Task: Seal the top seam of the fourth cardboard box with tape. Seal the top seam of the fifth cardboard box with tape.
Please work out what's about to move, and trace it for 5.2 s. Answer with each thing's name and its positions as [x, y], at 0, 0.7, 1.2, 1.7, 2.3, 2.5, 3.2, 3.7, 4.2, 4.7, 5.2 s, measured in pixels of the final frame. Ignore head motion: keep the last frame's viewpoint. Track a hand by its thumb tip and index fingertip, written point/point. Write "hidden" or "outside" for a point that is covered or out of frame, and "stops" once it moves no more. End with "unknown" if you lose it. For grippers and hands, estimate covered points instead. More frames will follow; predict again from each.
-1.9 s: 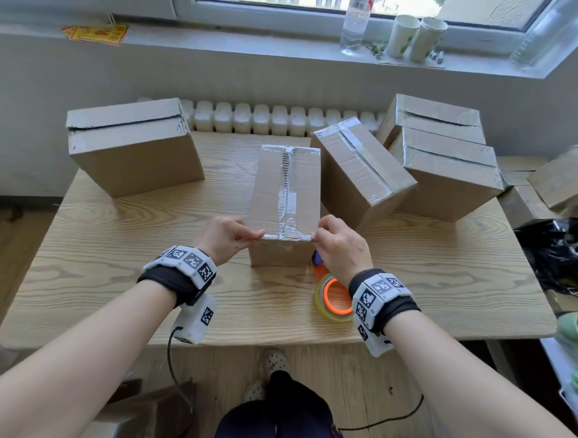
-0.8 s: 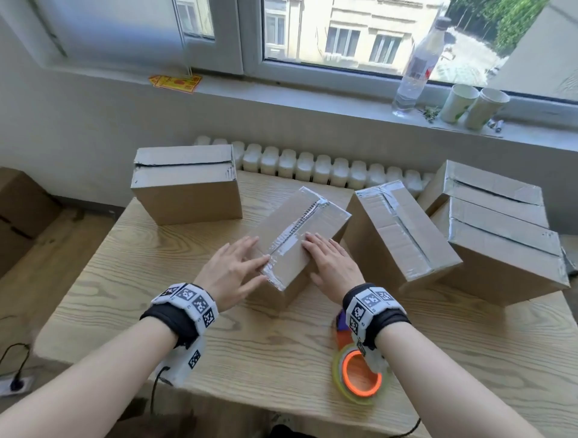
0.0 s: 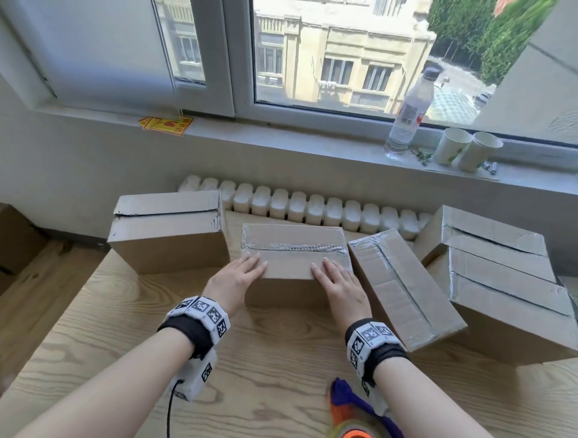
cardboard box: [293, 263] [300, 251] stops
cardboard box: [170, 230] [170, 230] [172, 231] [174, 242] [216, 333] [255, 359] [267, 366] [256, 366] [258, 370] [257, 376] [257, 376]
orange and blue tape dispenser: [356, 417] [356, 417] [356, 417] [356, 417] [356, 417] [356, 417] [360, 434] [357, 429] [367, 382] [267, 360] [264, 340]
left hand: [239, 279]/[266, 255] [224, 263]/[227, 237] [123, 235]/[115, 216] [119, 245]/[118, 227] [159, 358]/[158, 322] [202, 384]/[201, 350] [248, 408]/[254, 358] [231, 405]/[243, 360] [239, 396]/[246, 354] [219, 335]/[245, 312] [222, 331]/[225, 330]
right hand: [335, 297]/[316, 275] [298, 272]/[298, 243] [197, 234]/[217, 209] [198, 243]/[223, 229] [247, 366]/[281, 330] [292, 399]/[325, 361] outside outside [361, 404]/[367, 397] [264, 395]/[267, 381] [250, 345]/[260, 343]

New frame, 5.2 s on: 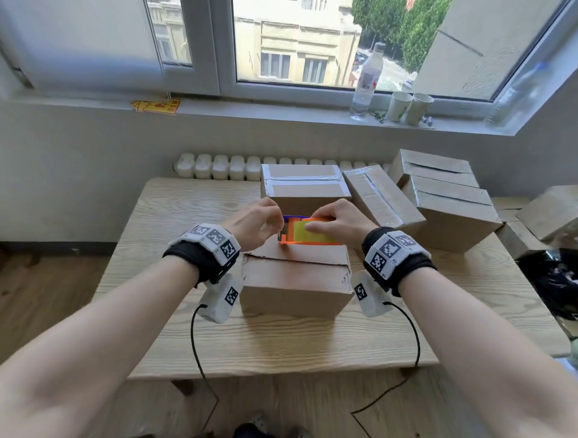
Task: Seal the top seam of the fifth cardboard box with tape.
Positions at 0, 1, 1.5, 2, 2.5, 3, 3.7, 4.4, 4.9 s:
cardboard box: [295, 277] [295, 277] [295, 277] [295, 277] [295, 277] [295, 277] [297, 271] [297, 267] [297, 264]
orange and blue tape dispenser: [307, 231] [355, 234] [383, 246] [389, 272] [373, 268] [370, 273] [366, 274] [368, 275] [378, 275]
left hand: [278, 228]/[279, 228] [247, 240]/[243, 222] [255, 241]/[250, 225] [242, 254]/[236, 234] [233, 257]/[226, 239] [239, 256]/[244, 252] [246, 243]/[240, 230] [329, 282]/[318, 251] [355, 295]/[339, 255]
right hand: [305, 224]/[308, 228] [335, 218]/[343, 224] [373, 214]/[396, 230] [366, 239]/[389, 253] [348, 243]/[371, 250] [350, 248]/[368, 252] [349, 248]/[365, 252] [352, 249]/[368, 252] [362, 253]/[384, 255]

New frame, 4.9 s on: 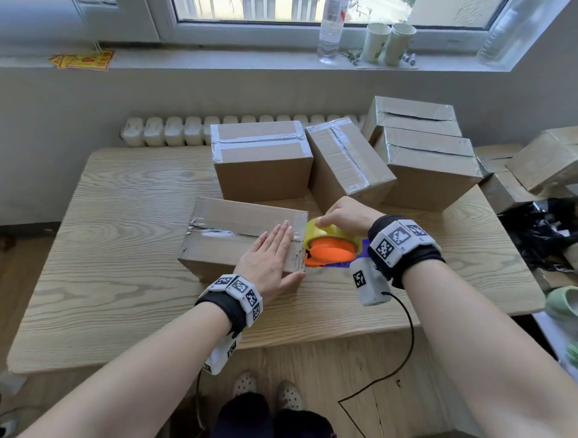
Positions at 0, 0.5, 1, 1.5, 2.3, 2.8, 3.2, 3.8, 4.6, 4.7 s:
orange and blue tape dispenser: [331, 247] [365, 270] [365, 270] [393, 280] [376, 271] [366, 262] [363, 260] [360, 254] [372, 247] [370, 247]
left hand: [305, 270]/[291, 226] [305, 272]/[296, 228] [304, 271]/[308, 243] [303, 267]/[310, 238] [306, 266]/[317, 232] [303, 267]/[316, 232] [305, 269]/[311, 233] [305, 267]/[313, 231] [304, 273]/[307, 251] [296, 279]/[299, 266]
right hand: [314, 223]/[336, 224] [339, 242]/[367, 251] [354, 253]/[354, 260] [379, 251]/[395, 264] [375, 240]/[413, 256] [373, 234]/[398, 254] [373, 237]/[402, 258] [369, 233]/[400, 255] [391, 223]/[391, 239] [388, 225]/[388, 244]

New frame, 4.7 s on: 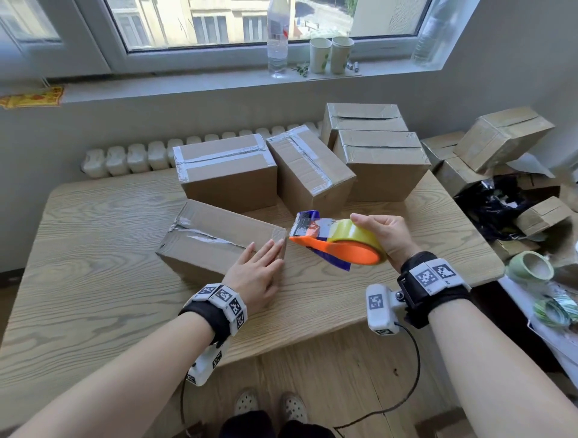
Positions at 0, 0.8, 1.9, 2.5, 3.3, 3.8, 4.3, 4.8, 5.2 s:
cardboard box: [219, 244] [206, 251] [206, 251] [206, 251] [206, 251] [206, 251] [206, 251] [210, 247] [211, 247]
orange and blue tape dispenser: [339, 240] [274, 240] [270, 217] [285, 228] [301, 272] [300, 272] [298, 275] [309, 276] [332, 274]
left hand: [277, 282]/[279, 269] [205, 253]/[219, 219] [233, 222]/[233, 224] [218, 238]/[214, 223] [178, 285]/[173, 287] [187, 285]/[173, 288] [215, 277]/[215, 257] [249, 298]/[251, 260] [243, 302]/[249, 261]
right hand: [350, 217]/[356, 235] [266, 212]/[291, 226] [252, 198]/[289, 198] [280, 203]/[295, 207] [269, 258]/[301, 245] [268, 260]/[297, 254] [267, 259]/[300, 254] [287, 250]/[308, 258] [310, 249]/[328, 259]

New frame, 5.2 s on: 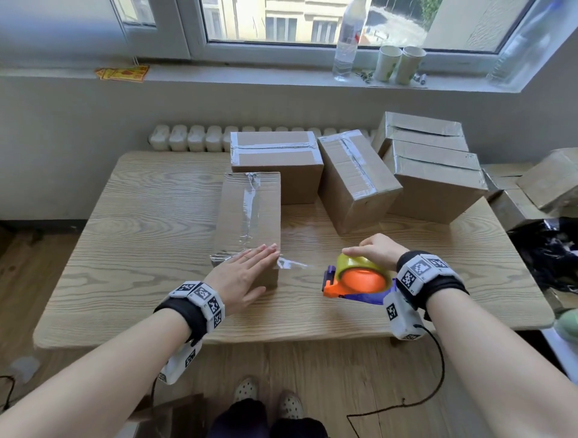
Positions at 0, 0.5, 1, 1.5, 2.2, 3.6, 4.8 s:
orange and blue tape dispenser: [358, 279] [366, 267] [340, 262] [335, 225] [316, 260] [313, 265] [313, 265]
left hand: [267, 285]/[279, 249] [279, 283]/[286, 246] [279, 285]/[283, 244] [281, 291]/[286, 246] [251, 275]/[248, 250] [231, 274]/[217, 242] [230, 259]/[226, 261]
right hand: [340, 249]/[356, 263] [350, 251]/[369, 263] [333, 233]/[361, 241] [343, 208]/[368, 219] [307, 266]/[317, 268] [285, 300]/[282, 249] [267, 265]/[246, 247]

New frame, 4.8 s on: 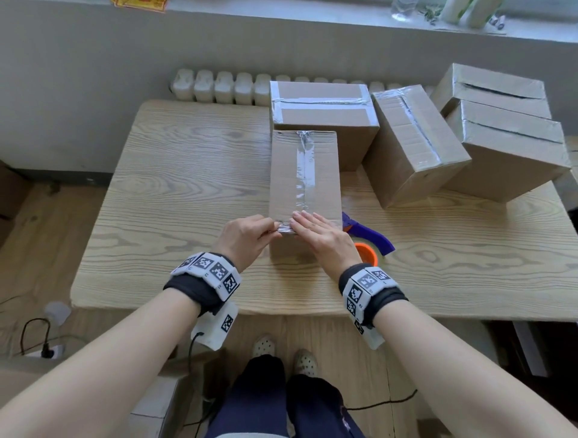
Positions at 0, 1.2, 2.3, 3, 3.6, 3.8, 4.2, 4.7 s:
cardboard box: [305, 191] [307, 189] [279, 188] [248, 195] [236, 194] [234, 195] [269, 196] [287, 198]
left hand: [279, 233]/[273, 235] [278, 231]/[282, 230] [261, 234]/[252, 211] [239, 230]/[234, 201] [203, 228]/[224, 203] [237, 236]/[229, 236] [260, 229]/[242, 220] [280, 240]/[287, 220]
right hand: [314, 240]/[293, 220] [303, 251]/[297, 214] [268, 215]/[264, 189] [280, 203]/[281, 174] [299, 216]/[289, 174] [294, 223]/[283, 167] [305, 244]/[300, 202] [337, 261]/[348, 249]

